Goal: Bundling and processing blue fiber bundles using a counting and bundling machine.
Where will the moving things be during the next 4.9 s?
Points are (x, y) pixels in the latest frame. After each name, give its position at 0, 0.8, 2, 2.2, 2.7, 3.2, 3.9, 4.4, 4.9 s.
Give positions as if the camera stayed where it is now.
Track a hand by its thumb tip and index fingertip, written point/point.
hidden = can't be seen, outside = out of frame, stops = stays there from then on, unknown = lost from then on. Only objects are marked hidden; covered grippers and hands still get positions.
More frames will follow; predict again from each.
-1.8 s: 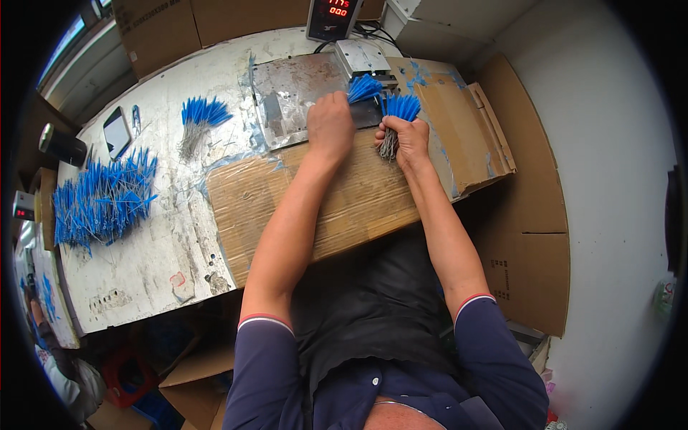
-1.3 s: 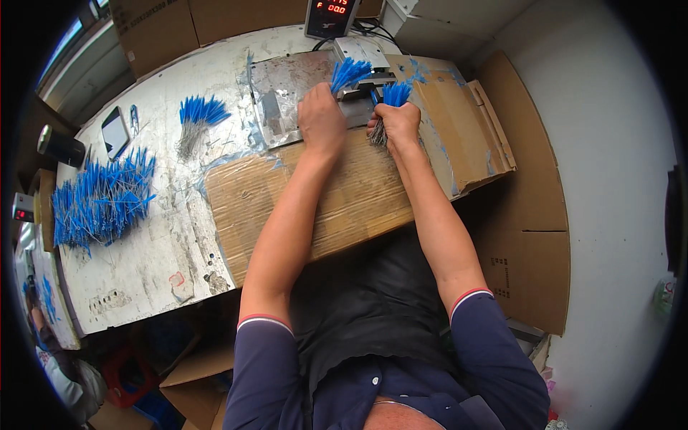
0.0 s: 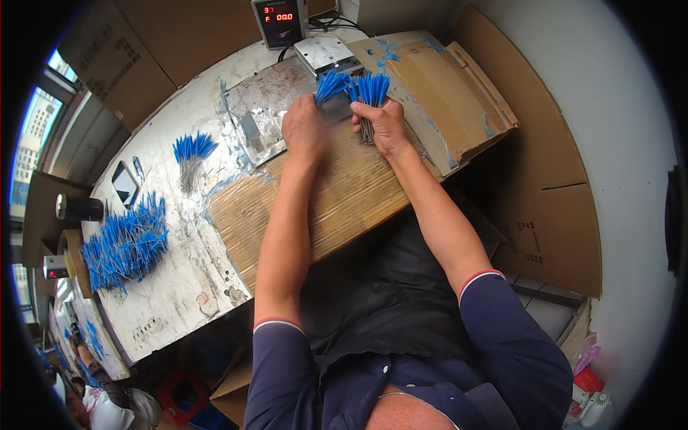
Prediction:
bundle of blue-tipped metal wires: (326, 89) (305, 83) (316, 88) (318, 87) (304, 89) (301, 87) (321, 93) (302, 87) (308, 90)
left hand: (318, 103)/(313, 100) (302, 101)/(297, 103) (311, 103)/(305, 101) (313, 103)/(307, 102) (303, 109)/(298, 106) (300, 98)/(293, 100) (314, 104)/(307, 103) (299, 107)/(296, 108) (304, 101)/(297, 103)

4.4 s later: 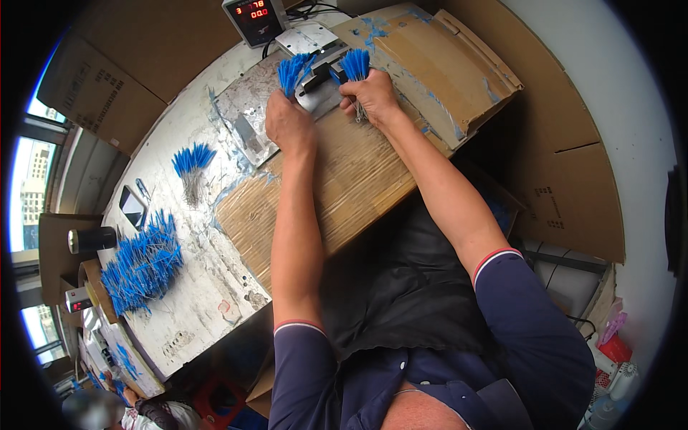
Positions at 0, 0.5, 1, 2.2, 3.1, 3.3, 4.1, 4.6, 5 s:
bundle of blue-tipped metal wires: (290, 77) (297, 79) (313, 80) (288, 78) (314, 79) (303, 80) (305, 77) (313, 78) (300, 78)
left hand: (291, 98)/(288, 100) (295, 91)/(288, 95) (306, 98)/(301, 95) (291, 91)/(283, 96) (309, 95)/(302, 93) (302, 97)/(296, 100) (303, 95)/(296, 95) (306, 97)/(302, 92) (296, 99)/(294, 98)

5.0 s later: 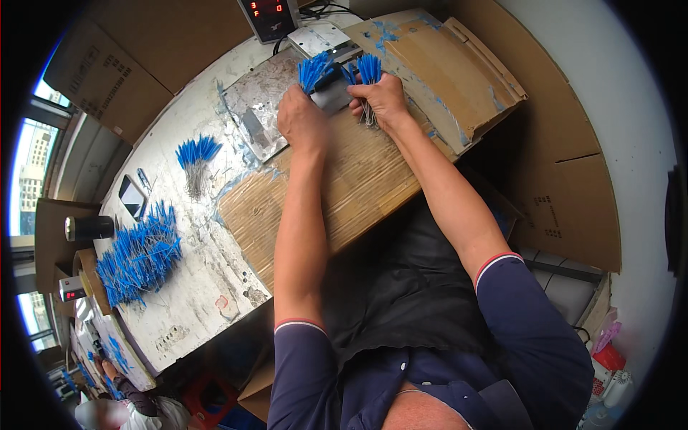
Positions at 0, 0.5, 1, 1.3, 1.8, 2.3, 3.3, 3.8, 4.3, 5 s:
bundle of blue-tipped metal wires: (311, 76) (304, 77) (318, 77) (319, 77) (317, 78) (301, 79) (324, 81) (309, 73) (299, 77) (301, 77)
bundle of blue-tipped metal wires: (369, 83) (364, 81) (367, 82) (369, 84) (371, 83) (371, 80) (370, 86) (352, 88) (368, 86) (357, 89)
left hand: (306, 96)/(303, 96) (305, 93)/(299, 94) (312, 93)/(304, 89) (314, 95)/(307, 91) (311, 97)/(307, 93) (299, 91)/(292, 91) (315, 95)/(309, 88) (321, 82)/(320, 81) stops
right hand: (350, 86)/(356, 83) (346, 86)/(352, 84) (351, 80)/(352, 80) (354, 86)/(355, 81) (348, 85)/(359, 82) (350, 81)/(355, 80) (356, 88)/(357, 87) (337, 96)/(340, 98) (351, 86)/(351, 91) (339, 99)/(342, 93)

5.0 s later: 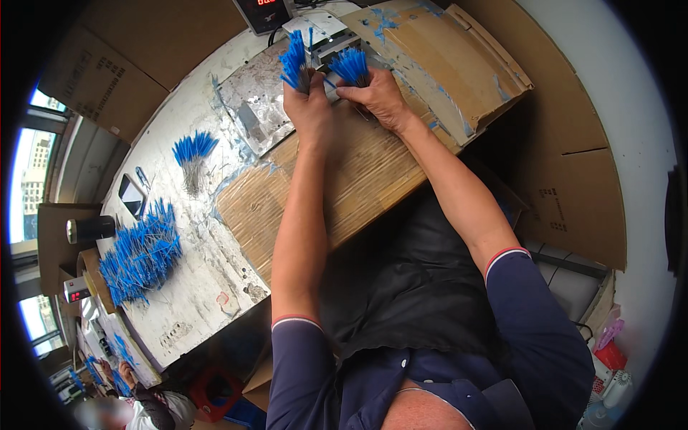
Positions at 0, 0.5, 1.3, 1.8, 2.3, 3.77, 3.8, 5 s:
bundle of blue-tipped metal wires: (297, 68) (273, 74) (302, 71) (315, 72) (320, 71) (267, 77) (267, 77) (324, 72)
bundle of blue-tipped metal wires: (356, 78) (370, 66) (364, 65) (376, 69) (374, 72) (365, 72) (365, 72) (376, 74)
left hand: (319, 75)/(312, 72) (287, 77)/(288, 77) (300, 85)/(293, 83) (311, 86)/(303, 81) (313, 87)/(307, 83) (279, 81)/(281, 80) (279, 80)/(281, 79) (315, 89)/(310, 82)
right hand: (337, 89)/(340, 83) (347, 77)/(357, 72) (345, 73)/(353, 68) (359, 73)/(361, 69) (357, 74)/(362, 75) (356, 82)/(362, 83) (356, 82)/(362, 83) (355, 80)/(365, 75)

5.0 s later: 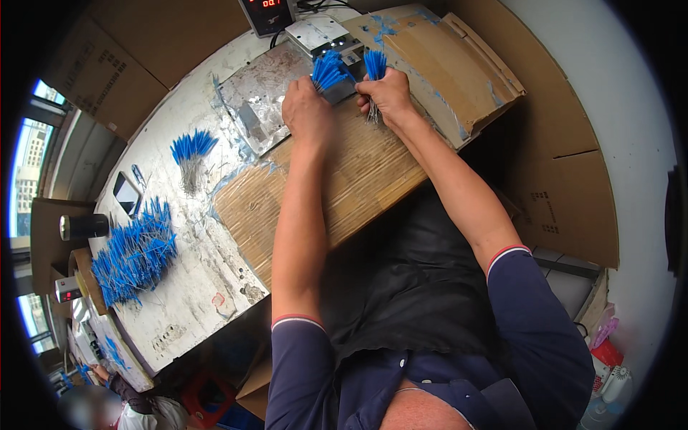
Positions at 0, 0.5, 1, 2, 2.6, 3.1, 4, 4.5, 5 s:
bundle of blue-tipped metal wires: (325, 75) (288, 73) (312, 72) (334, 80) (331, 84) (330, 84) (298, 76) (309, 74) (328, 79)
left hand: (315, 92)/(311, 85) (291, 85)/(288, 87) (311, 93)/(304, 83) (320, 96)/(317, 85) (313, 96)/(313, 88) (312, 97)/(311, 88) (294, 96)/(287, 85) (303, 94)/(296, 82) (313, 93)/(312, 83)

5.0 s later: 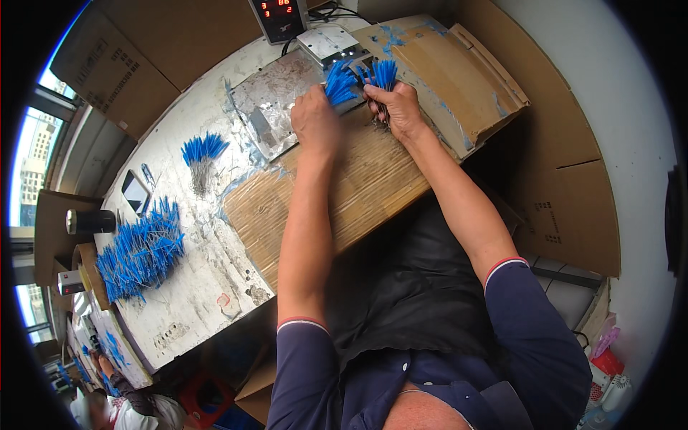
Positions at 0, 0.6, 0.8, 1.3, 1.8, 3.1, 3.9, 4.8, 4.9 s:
bundle of blue-tipped metal wires: (338, 87) (315, 82) (316, 81) (325, 84) (338, 87) (350, 92) (357, 95) stops
bundle of blue-tipped metal wires: (384, 87) (379, 84) (379, 83) (379, 85) (383, 85) (399, 85) (395, 85) (403, 84) (401, 85)
left hand: (322, 101)/(322, 91) (312, 104)/(305, 93) (312, 105)/(306, 94) (317, 101)/(312, 90) (323, 103)/(321, 90) (353, 101)/(351, 103) (355, 106)/(348, 102) stops
right hand: (367, 88)/(369, 87) (360, 88)/(364, 85) (358, 88)/(363, 85) (364, 88)/(365, 84) (364, 86)/(369, 84) (378, 78)/(380, 79) (374, 83)/(378, 84) (383, 82)/(387, 82) (381, 82)/(385, 82)

